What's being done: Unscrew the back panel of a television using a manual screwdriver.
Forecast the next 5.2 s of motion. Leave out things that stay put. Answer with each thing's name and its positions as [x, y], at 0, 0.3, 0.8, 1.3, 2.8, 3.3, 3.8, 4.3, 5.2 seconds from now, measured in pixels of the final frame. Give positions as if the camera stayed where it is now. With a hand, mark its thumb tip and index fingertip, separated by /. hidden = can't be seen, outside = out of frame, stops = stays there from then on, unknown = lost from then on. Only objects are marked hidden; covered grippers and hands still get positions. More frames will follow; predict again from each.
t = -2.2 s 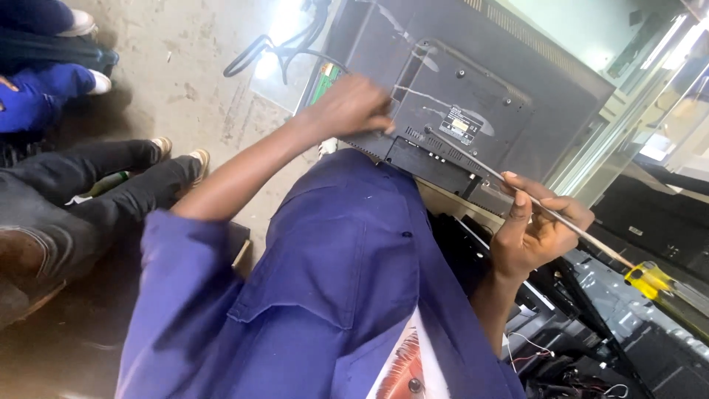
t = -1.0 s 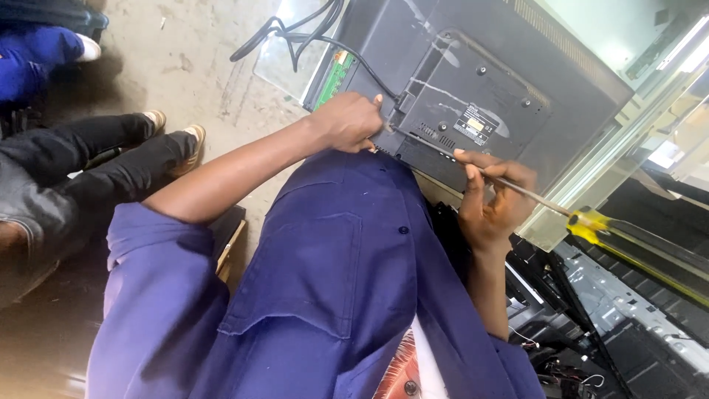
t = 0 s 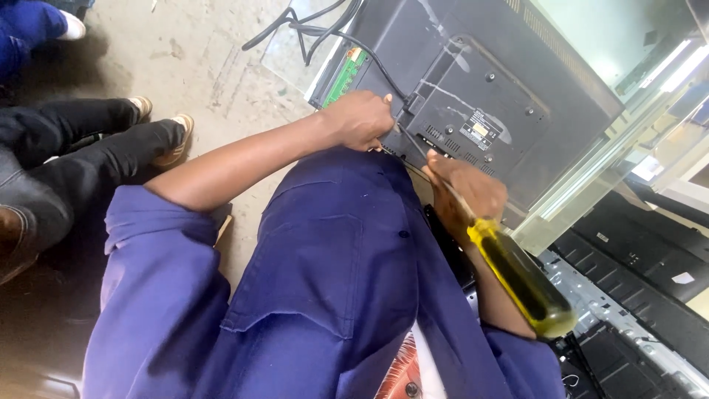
long screwdriver with yellow and black handle: [471, 217] [478, 216] [464, 205] [458, 211] [439, 228] [455, 232] [451, 229] [465, 221] [489, 179]
left hand: [377, 149]/[376, 122] [377, 149]/[376, 124] [376, 149]/[375, 118] [417, 149]/[414, 145] [355, 143]/[365, 151] [358, 146]/[369, 154] [359, 150]/[369, 158] [362, 148]/[373, 157] [357, 127]/[382, 128]
right hand: [432, 173]/[438, 184] [429, 154]/[446, 189] [421, 179]/[433, 170] [413, 218]/[429, 175] [521, 340]/[520, 313] [560, 353]/[515, 308] [543, 359]/[477, 312] [545, 334]/[498, 298] [485, 182]/[506, 177]

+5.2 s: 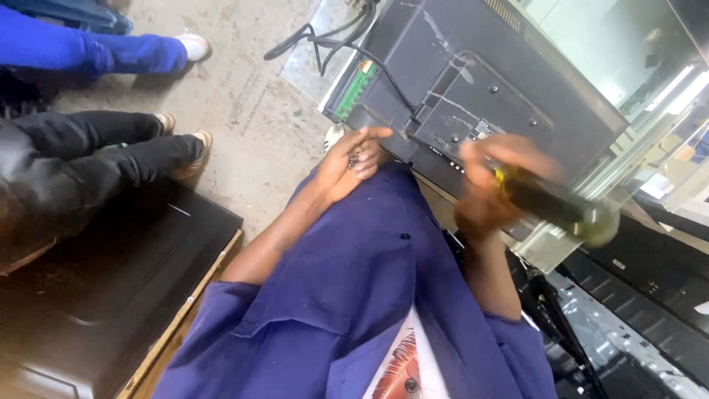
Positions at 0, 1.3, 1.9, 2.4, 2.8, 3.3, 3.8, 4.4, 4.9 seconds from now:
long screwdriver with yellow and black handle: [492, 170] [700, 324] [706, 320] outside outside outside outside [643, 345] [621, 315]
handful of small dark screws: [353, 161] [462, 184] [463, 186] hidden hidden hidden hidden hidden hidden
left hand: [368, 130]/[391, 133] [452, 125]/[517, 126] [461, 131]/[519, 131] [493, 189]/[511, 176] [489, 192]/[495, 187] [500, 208]/[503, 205] [511, 225]/[516, 211] [493, 197]/[492, 213] [488, 190]/[488, 207]
right hand: [488, 173]/[508, 167] [634, 287]/[656, 303] [635, 280]/[656, 295] [663, 286]/[678, 298] [666, 296]/[687, 311] [664, 316]/[670, 324] [666, 328]/[673, 342] [610, 278]/[606, 285] [585, 258]/[590, 266]

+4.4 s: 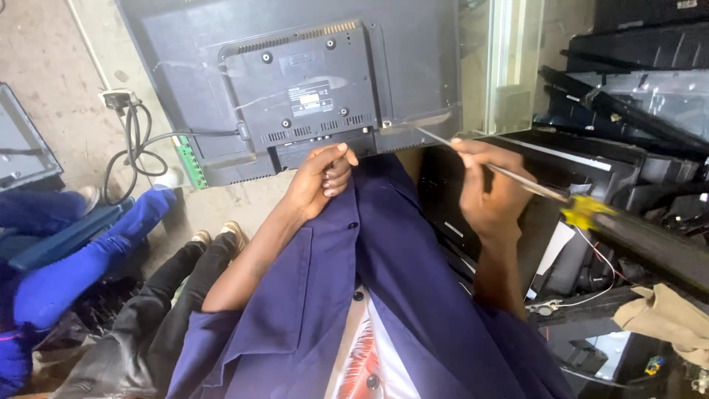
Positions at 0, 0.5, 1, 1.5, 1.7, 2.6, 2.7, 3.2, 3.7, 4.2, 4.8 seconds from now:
long screwdriver with yellow and black handle: [548, 194] [513, 175] [503, 181] [572, 249] [607, 278] [607, 174] [607, 175] [600, 174] [554, 174] [522, 164] [517, 166]
left hand: [345, 147]/[358, 160] [334, 147]/[348, 159] [333, 148]/[346, 158] [348, 158]/[360, 171] [392, 172]/[393, 190] [436, 120]/[416, 140] [436, 121]/[417, 140] [434, 121]/[415, 141] [434, 120]/[416, 141] [489, 151]/[478, 136] [493, 151]/[489, 140]
right hand: [467, 150]/[471, 159] [440, 144]/[445, 150] [437, 148]/[441, 154] [495, 185]/[498, 195] [543, 210]/[537, 211] [550, 151]/[550, 156] [546, 151]/[549, 156] [536, 151]/[542, 155] [512, 152]/[515, 160] [480, 142]/[511, 161] [496, 147]/[516, 171]

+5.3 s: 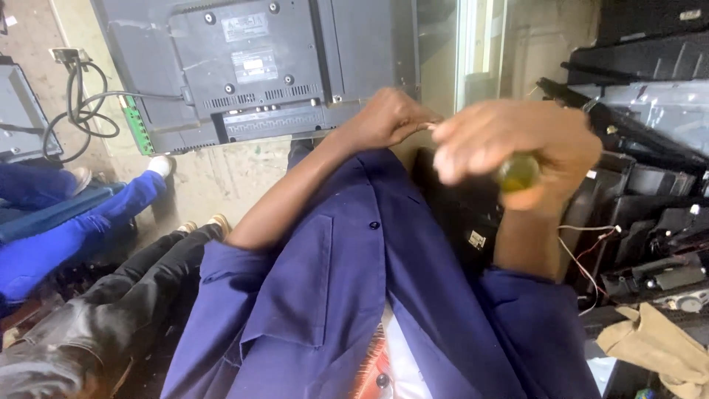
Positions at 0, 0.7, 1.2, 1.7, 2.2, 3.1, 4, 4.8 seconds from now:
long screwdriver with yellow and black handle: [471, 142] [488, 151] [482, 158] [489, 150] [479, 131] [218, 120] [131, 140] outside
left hand: [438, 127]/[447, 125] [354, 140]/[364, 151] [342, 146]/[351, 157] [332, 146]/[342, 155] [304, 145]/[317, 147] [202, 186]/[198, 157] [171, 134]/[166, 115] [202, 129]/[205, 127]
right hand: [509, 193]/[477, 177] [511, 180]/[520, 161] [508, 189]/[498, 175] [563, 217]/[522, 165] [497, 116]/[511, 112] [178, 126]/[192, 125] [119, 134]/[114, 140] outside

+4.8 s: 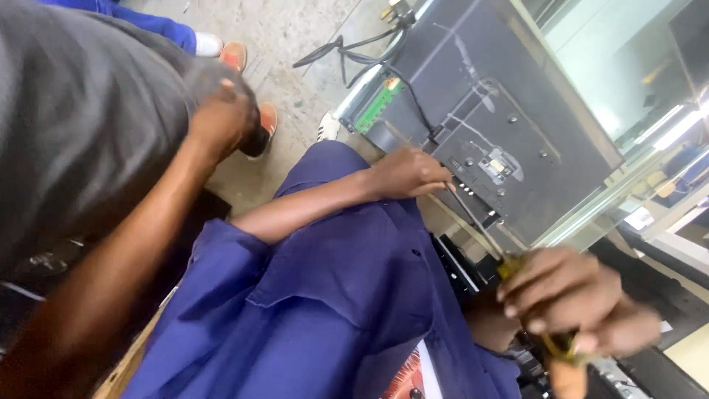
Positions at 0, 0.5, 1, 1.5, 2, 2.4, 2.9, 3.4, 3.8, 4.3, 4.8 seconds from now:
long screwdriver with yellow and black handle: [496, 250] [529, 227] [505, 195] [510, 220] [509, 224] [506, 217] [511, 211] [573, 217] [606, 237] [592, 203] [451, 140]
left hand: [447, 186]/[449, 186] [449, 173]/[449, 173] [459, 174]/[446, 164] [449, 167]/[444, 164] [445, 176]/[451, 170] [447, 165]/[442, 162] [443, 169]/[440, 163] [415, 146]/[412, 139] [416, 156]/[413, 152] [375, 144]/[371, 127] [342, 128]/[341, 114]
right hand: [564, 370]/[581, 347] [516, 257]/[518, 220] [464, 183]/[469, 178] [457, 196]/[458, 186] [453, 192]/[458, 176] [442, 184]/[450, 178] [447, 181]/[453, 164] [478, 187]/[487, 171] [480, 194]/[490, 178] [461, 173]/[466, 167] [380, 138]/[376, 145]

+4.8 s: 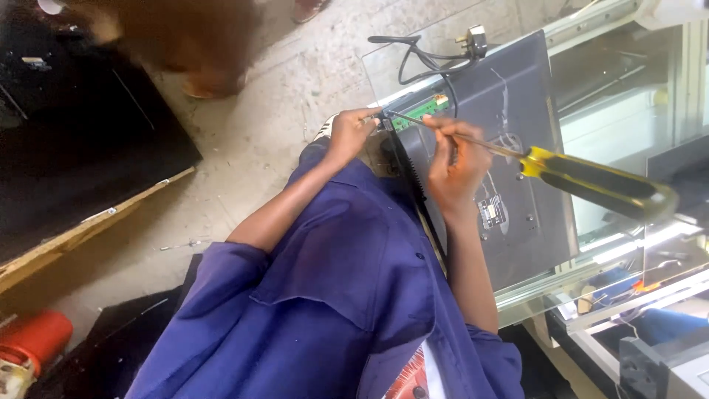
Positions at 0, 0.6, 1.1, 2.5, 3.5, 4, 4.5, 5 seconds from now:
long screwdriver with yellow and black handle: [512, 154] [472, 127] [452, 154] [450, 136] [439, 156] [434, 156] [423, 144] [576, 216]
left hand: [375, 123]/[381, 110] [373, 121]/[383, 109] [374, 119]/[383, 108] [413, 128]/[419, 132] [387, 103]/[392, 97] [383, 120]/[388, 110] [374, 108]/[379, 99] [371, 99]/[394, 94]
right hand: [446, 129]/[443, 132] [423, 118]/[420, 121] [406, 119]/[412, 134] [406, 122]/[415, 127] [490, 207]/[485, 170] [479, 214]/[475, 176] [409, 166]/[431, 144] [498, 161]/[497, 165]

